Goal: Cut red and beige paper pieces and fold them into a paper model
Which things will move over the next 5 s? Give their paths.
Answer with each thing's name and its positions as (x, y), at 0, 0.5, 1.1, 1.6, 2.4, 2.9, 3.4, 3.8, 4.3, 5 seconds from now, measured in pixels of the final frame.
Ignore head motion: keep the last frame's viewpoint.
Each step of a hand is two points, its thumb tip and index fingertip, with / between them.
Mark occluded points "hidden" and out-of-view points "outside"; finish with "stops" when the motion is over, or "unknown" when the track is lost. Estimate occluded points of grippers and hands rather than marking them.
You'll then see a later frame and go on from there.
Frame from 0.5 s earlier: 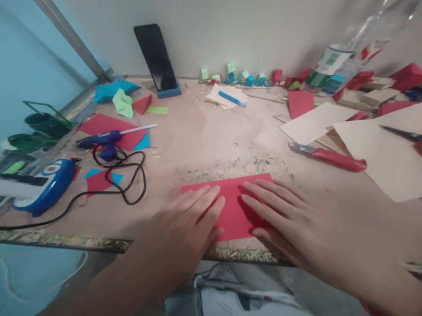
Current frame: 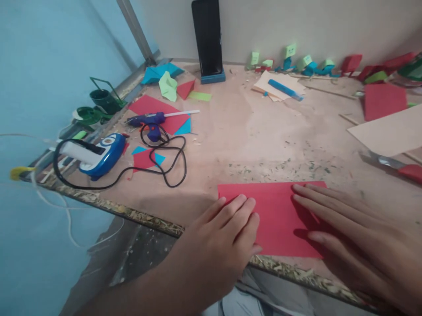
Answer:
red paper sheet: (274, 219) (274, 216) (338, 219) (344, 267) (387, 313) hidden hidden outside outside (290, 210)
left hand: (258, 246)/(258, 216) (260, 249)/(257, 215) (284, 200)/(272, 200) outside/(353, 228) unknown

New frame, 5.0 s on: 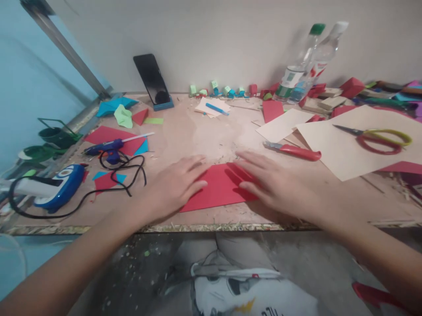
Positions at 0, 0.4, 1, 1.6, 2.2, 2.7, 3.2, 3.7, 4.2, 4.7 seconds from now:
left hand: (205, 181)/(208, 166) (209, 193)/(212, 170) (206, 206)/(207, 204) (199, 205)/(201, 203) (189, 191)/(204, 185) (201, 197)/(200, 208) (199, 192)/(199, 200) (195, 193)/(198, 196) (206, 234)/(203, 203) (215, 236)/(210, 202)
right hand: (241, 184)/(234, 163) (234, 203)/(225, 174) (249, 204)/(242, 194) (249, 194)/(244, 195) (260, 181)/(254, 187) (252, 193)/(251, 200) (248, 202)/(227, 196) (228, 219)/(213, 202) (232, 224)/(213, 197) (233, 238)/(221, 202)

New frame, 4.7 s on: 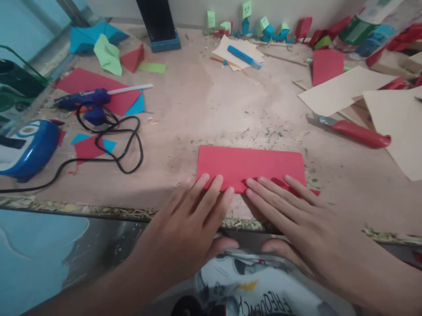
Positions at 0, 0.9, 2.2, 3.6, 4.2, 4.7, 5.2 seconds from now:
red paper sheet: (251, 170) (252, 171) (254, 175) (255, 178) (265, 178) (266, 178) (268, 173)
left hand: (236, 237)/(230, 191) (251, 249)/(243, 200) (251, 237)/(250, 199) (254, 244)/(251, 199) (276, 265)/(261, 199) (220, 241)/(220, 190) (218, 179)/(219, 180)
right hand: (258, 241)/(245, 194) (261, 241)/(252, 193) (289, 238)/(286, 204) (309, 257)/(308, 228) (284, 241)/(272, 216) (286, 239)/(274, 215) (292, 202)/(277, 193)

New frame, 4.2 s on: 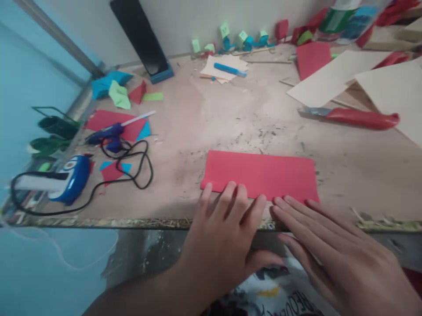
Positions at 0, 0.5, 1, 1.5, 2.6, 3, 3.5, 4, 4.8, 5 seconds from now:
red paper sheet: (261, 177) (262, 177) (262, 172) (256, 170) (253, 168) stops
left hand: (282, 261)/(261, 198) (225, 241)/(220, 193) (215, 184)/(219, 184) (221, 180)/(218, 185) (222, 175)/(220, 180) (216, 174)/(216, 172) (216, 175)/(216, 174) (216, 175)/(216, 174) (237, 226)/(234, 191) (236, 223)/(234, 190)
right hand: (288, 237)/(272, 213) (289, 235)/(274, 212) (288, 197)/(274, 190) (283, 189)/(275, 184) (252, 219)/(235, 197) (255, 215)/(237, 194) (275, 221)/(254, 190) (276, 217)/(256, 188) (274, 216)/(255, 187) (278, 210)/(260, 183)

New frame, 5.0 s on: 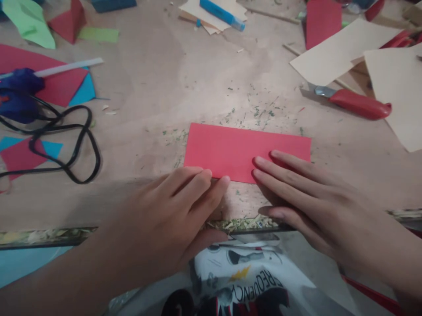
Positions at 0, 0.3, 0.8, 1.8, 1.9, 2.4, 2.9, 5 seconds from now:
red paper sheet: (247, 155) (242, 156) (245, 157) (248, 157) (249, 157) (249, 158) (283, 163) (200, 108)
left hand: (225, 227)/(223, 183) (225, 225)/(223, 186) (240, 228)/(233, 184) (236, 208)/(239, 185) (236, 208)/(238, 185) (237, 198)/(245, 182) (241, 167)/(273, 147) (140, 110)/(160, 139)
right hand: (274, 207)/(255, 174) (286, 176)/(269, 158) (280, 176)/(272, 156) (298, 174)/(299, 186) (298, 173)/(299, 185) (298, 188)/(293, 184) unknown

